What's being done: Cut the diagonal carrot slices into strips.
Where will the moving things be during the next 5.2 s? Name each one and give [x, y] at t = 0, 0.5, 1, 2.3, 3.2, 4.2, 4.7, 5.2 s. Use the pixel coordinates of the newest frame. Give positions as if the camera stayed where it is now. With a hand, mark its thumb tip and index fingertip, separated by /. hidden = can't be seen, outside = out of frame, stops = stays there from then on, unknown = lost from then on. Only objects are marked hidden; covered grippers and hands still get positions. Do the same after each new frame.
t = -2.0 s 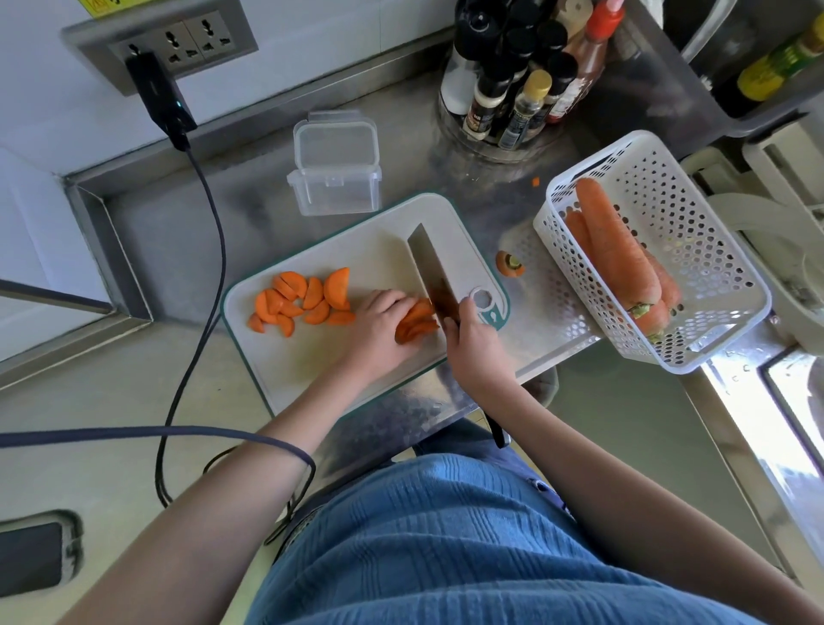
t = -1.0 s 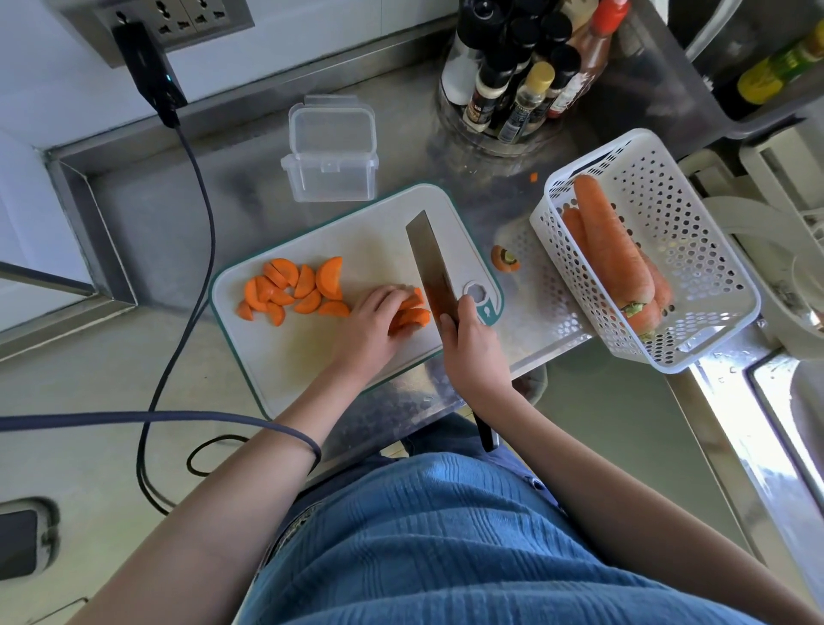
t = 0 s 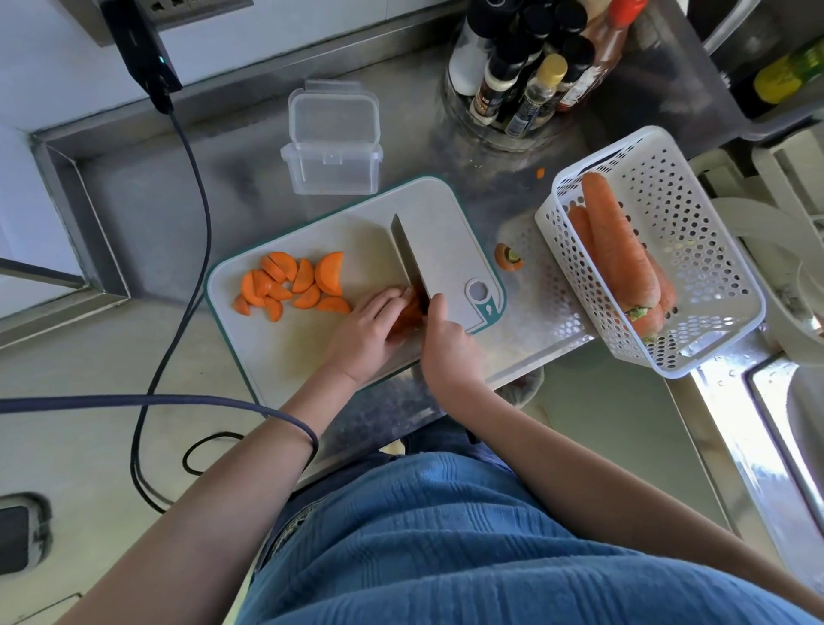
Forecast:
kitchen knife with black handle: [420, 290] [430, 286] [420, 287] [440, 291] [423, 290] [420, 284] [413, 286] [410, 280]
left hand: [398, 327]/[404, 293] [406, 328]/[401, 292] [397, 320]/[398, 297] [424, 347]/[425, 333] [396, 307]/[393, 305] [401, 310]/[390, 291] [399, 321]/[396, 297] [399, 319]/[396, 301]
right hand: [444, 338]/[434, 315] [435, 311]/[442, 316] [429, 313]/[433, 319] [441, 308]/[451, 316] [426, 312]/[433, 314] [424, 308]/[434, 299] [429, 325]/[430, 305] [434, 319]/[430, 281]

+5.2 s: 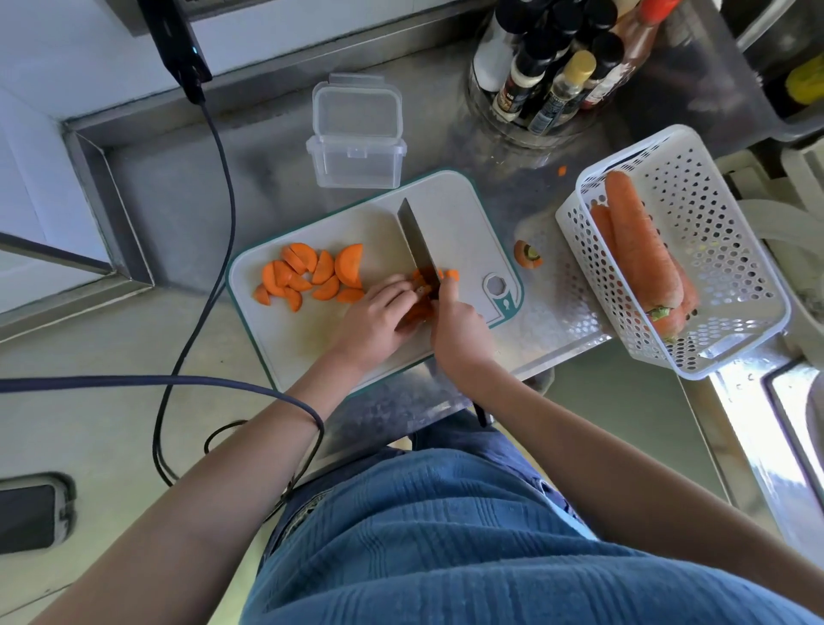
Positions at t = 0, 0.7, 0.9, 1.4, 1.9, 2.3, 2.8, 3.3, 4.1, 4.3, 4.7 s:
kitchen knife with black handle: [429, 274] [455, 271] [456, 271] [434, 284] [429, 287] [422, 285] [440, 282] [420, 294] [426, 288] stops
left hand: [416, 313]/[414, 295] [425, 324]/[401, 272] [424, 323]/[408, 273] [410, 334]/[396, 293] [412, 326]/[399, 292] [410, 327]/[398, 293] [405, 329]/[393, 287] [406, 328]/[395, 293] [405, 329]/[392, 299] [404, 325]/[392, 298] [402, 317]/[394, 301]
right hand: [451, 314]/[449, 275] [461, 289]/[465, 291] [461, 292]/[465, 295] [440, 307]/[447, 301] [438, 318]/[441, 317] [437, 321]/[438, 305] [448, 308]/[453, 298] [430, 326]/[432, 313] [451, 335]/[442, 309] [440, 315]/[446, 306] [435, 313]/[440, 298]

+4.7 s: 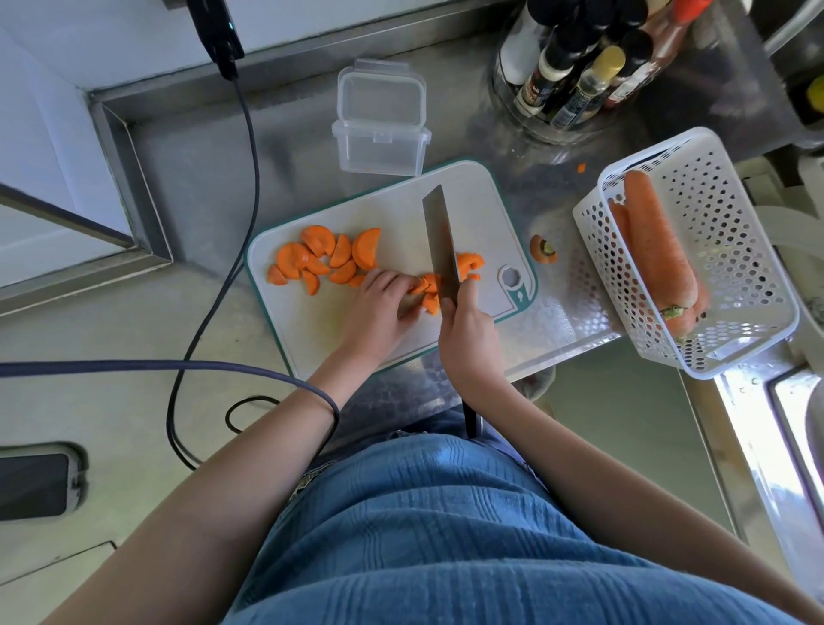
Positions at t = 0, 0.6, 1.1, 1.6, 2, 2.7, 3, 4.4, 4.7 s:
kitchen knife with black handle: [447, 276] [429, 273] [451, 279] [428, 278] [432, 279] [467, 283] [486, 283] [479, 275] [463, 269]
bunch of carrot strips: [431, 290] [443, 281] [435, 293] [451, 278] [456, 274] [470, 264] stops
left hand: [417, 305]/[411, 289] [414, 309]/[409, 294] [409, 303]/[414, 294] [401, 314]/[402, 306] [415, 323]/[411, 304] [422, 322]/[426, 316] [448, 361]/[456, 341] [438, 299]/[451, 301] [487, 318]/[482, 301]
right hand: [453, 302]/[457, 288] [449, 325]/[444, 297] [453, 300]/[460, 299] [439, 305]/[446, 298] [440, 301]/[447, 299] [475, 314]/[486, 326] [498, 308]/[513, 320] [507, 307]/[516, 302] [511, 306]/[520, 294]

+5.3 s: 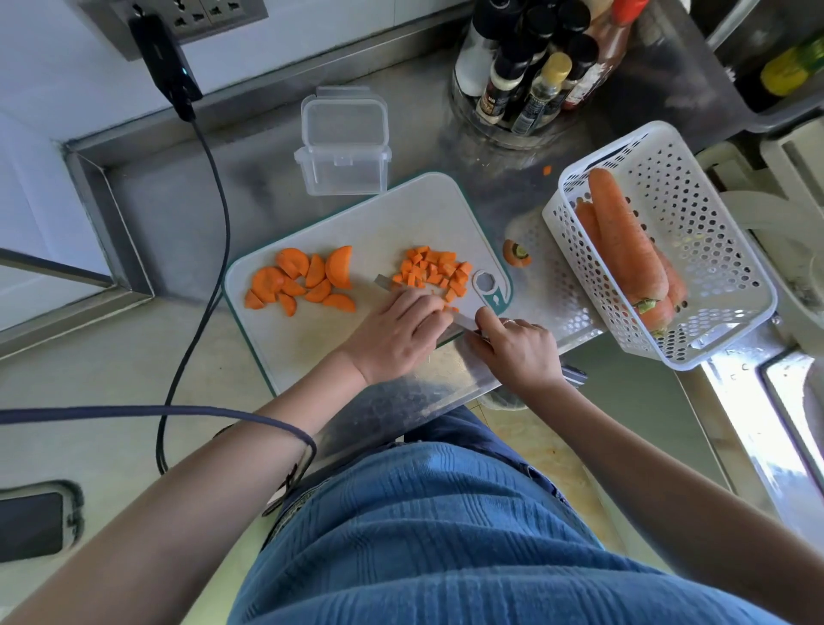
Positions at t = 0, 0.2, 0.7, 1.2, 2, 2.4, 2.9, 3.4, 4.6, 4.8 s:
kitchen knife with black handle: [461, 320] [453, 329] [446, 293] [479, 234] [477, 246] [482, 239] [462, 257] [418, 290] [401, 295] [422, 288]
bunch of carrot strips: [433, 272] [433, 272] [436, 263] [429, 252] stops
large half-moon carrot slice: [339, 265] [339, 265] [339, 265] [339, 265] [339, 265] [343, 262] [371, 283] [376, 303] [394, 317] [394, 319]
left hand: [434, 318]/[442, 312] [421, 332]/[427, 334] [394, 335]/[389, 329] [398, 326]/[393, 319] [431, 302]/[421, 280] [355, 279]/[323, 258] [368, 293]/[357, 280] [385, 327]/[372, 274] [410, 341]/[384, 302] [373, 342]/[365, 315]
right hand: [475, 331]/[492, 325] [469, 339]/[483, 335] [464, 294]/[464, 280] [486, 254]/[497, 268] [483, 262]/[481, 270] [485, 261]/[490, 276] [470, 278]/[475, 292] [431, 309]/[437, 315] [418, 321]/[424, 327] [433, 310]/[440, 319]

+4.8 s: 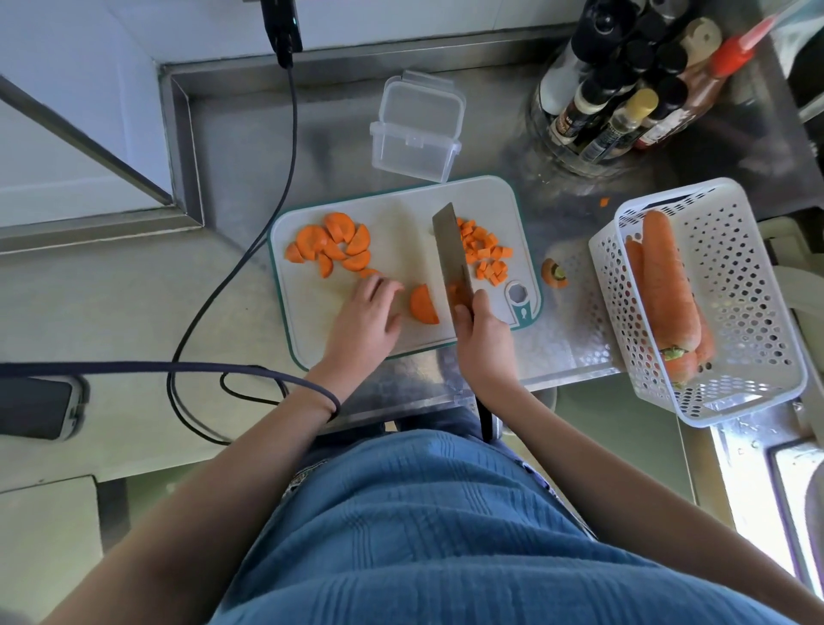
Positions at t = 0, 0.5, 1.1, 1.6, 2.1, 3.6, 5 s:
kitchen knife with black handle: [457, 281] [460, 275] [429, 284] [424, 281] [419, 281] [485, 296] [454, 292]
large half-moon carrot slice: [422, 304] [422, 304] [419, 305] [418, 305] [417, 304] [419, 323] [409, 303]
left hand: [395, 322]/[395, 294] [391, 286]/[387, 285] [406, 296]/[400, 311] [409, 295]/[403, 308] [406, 298]/[404, 309] [399, 339]/[409, 313] [407, 318]/[407, 290]
right hand: [462, 305]/[466, 315] [463, 295]/[466, 306] [435, 305]/[439, 318] [441, 323]/[435, 318] [441, 332]/[432, 316] [488, 315]/[493, 331] [461, 310]/[466, 324]

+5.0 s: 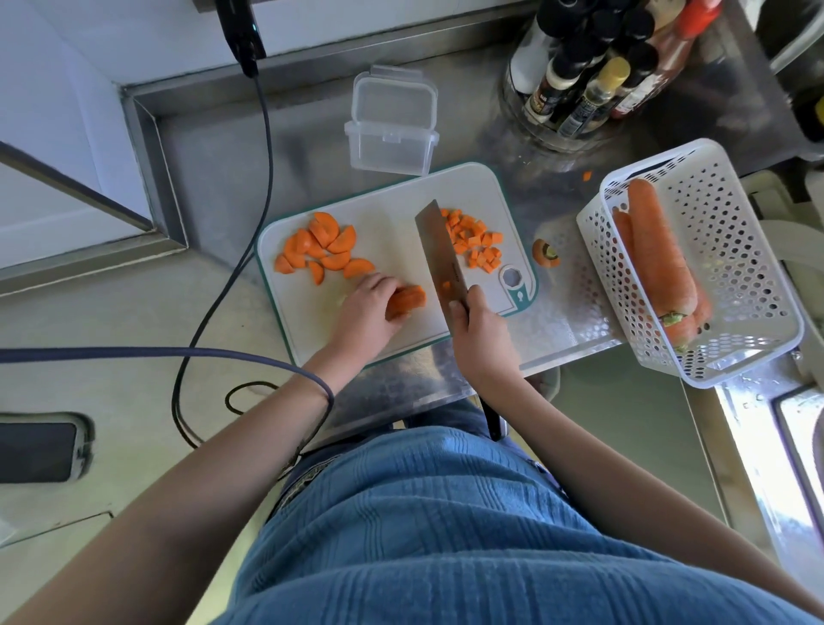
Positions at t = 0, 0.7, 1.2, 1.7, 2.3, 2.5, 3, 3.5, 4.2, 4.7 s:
kitchen knife with black handle: [449, 283] [443, 273] [425, 276] [440, 274] [422, 279] [420, 278] [421, 278] [422, 277] [418, 275] [409, 279]
right hand: [458, 301]/[465, 314] [453, 302]/[457, 308] [446, 316]/[444, 316] [448, 296]/[455, 307] [434, 306]/[438, 312] [434, 308]/[437, 315] [438, 312]/[439, 297] [429, 301]/[439, 287] [427, 302]/[435, 295] [428, 318]/[426, 308]

